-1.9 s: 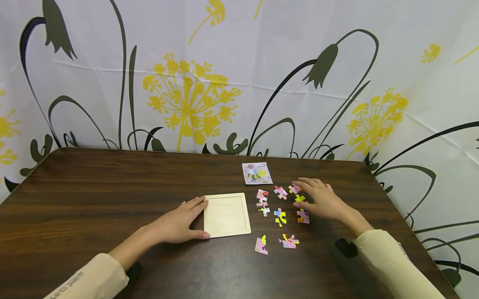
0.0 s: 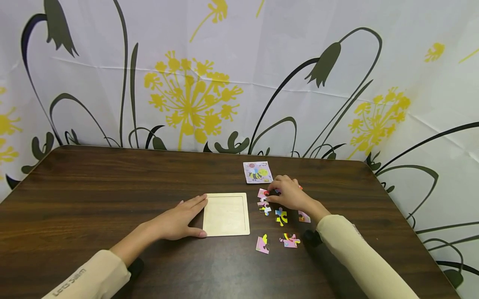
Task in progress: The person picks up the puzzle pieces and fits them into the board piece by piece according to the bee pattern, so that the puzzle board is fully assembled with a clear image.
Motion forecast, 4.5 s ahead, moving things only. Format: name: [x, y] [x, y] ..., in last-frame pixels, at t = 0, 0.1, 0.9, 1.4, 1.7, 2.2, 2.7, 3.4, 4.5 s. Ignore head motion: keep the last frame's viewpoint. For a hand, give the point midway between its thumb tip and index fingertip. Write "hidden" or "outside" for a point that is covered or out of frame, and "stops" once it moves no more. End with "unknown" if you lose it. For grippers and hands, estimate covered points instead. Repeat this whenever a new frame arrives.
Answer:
pink corner puzzle piece with red spot: [263, 194] [263, 194] [263, 194] [264, 191] [262, 188] [252, 188] [232, 196] [217, 203] [215, 203]
right hand: [257, 196] [257, 196] [256, 194] [257, 192] [256, 189] [246, 189] [228, 196] [213, 202] [210, 203]

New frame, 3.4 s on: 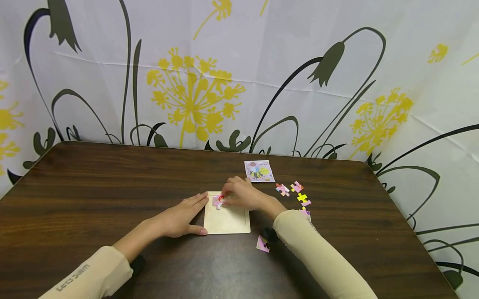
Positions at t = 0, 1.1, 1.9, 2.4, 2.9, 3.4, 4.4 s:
right hand: [214, 200] [211, 201] [210, 201] [212, 201] [212, 200] [241, 187] [275, 192]

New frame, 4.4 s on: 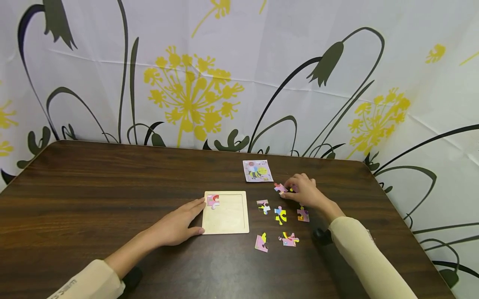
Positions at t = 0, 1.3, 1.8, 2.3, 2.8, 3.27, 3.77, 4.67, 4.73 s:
pink edge puzzle piece with red tab: [281, 189] [279, 189] [279, 189] [279, 189] [277, 190] [275, 187] [261, 185] [228, 200] [227, 200]
right hand: [273, 192] [272, 192] [273, 193] [273, 192] [271, 192] [269, 189] [255, 187] [224, 199] [224, 200]

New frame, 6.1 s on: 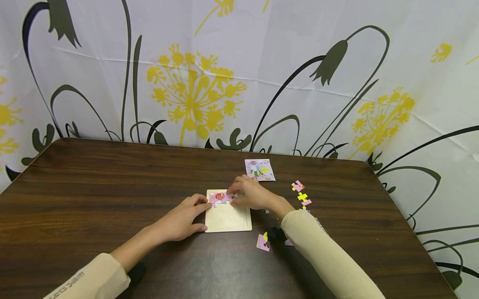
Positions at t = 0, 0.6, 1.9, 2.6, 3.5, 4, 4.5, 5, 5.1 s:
right hand: [221, 198] [219, 199] [221, 198] [221, 198] [232, 192] [253, 186] [279, 182] [289, 184] [289, 184]

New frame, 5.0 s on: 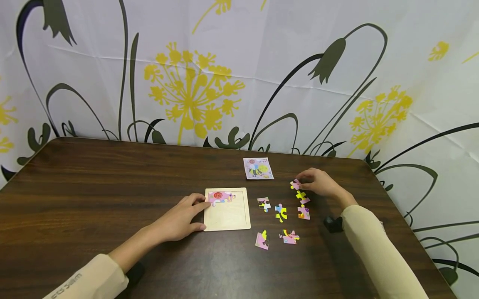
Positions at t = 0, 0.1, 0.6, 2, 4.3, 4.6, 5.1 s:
pink corner puzzle piece with yellow tab: [296, 184] [296, 185] [296, 185] [295, 183] [272, 186] [260, 189] [243, 196]
right hand: [288, 182] [288, 183] [288, 184] [288, 183] [267, 187] [255, 191] [238, 196]

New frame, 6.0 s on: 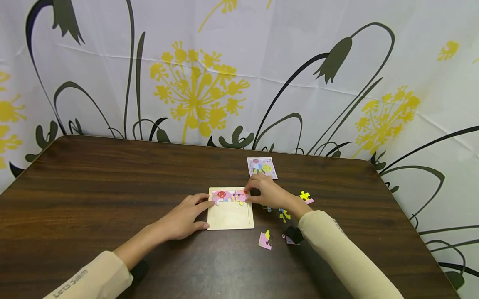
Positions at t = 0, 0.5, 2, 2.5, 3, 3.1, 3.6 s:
right hand: [236, 196] [235, 195] [234, 196] [245, 194] [258, 199] [259, 199] [260, 203]

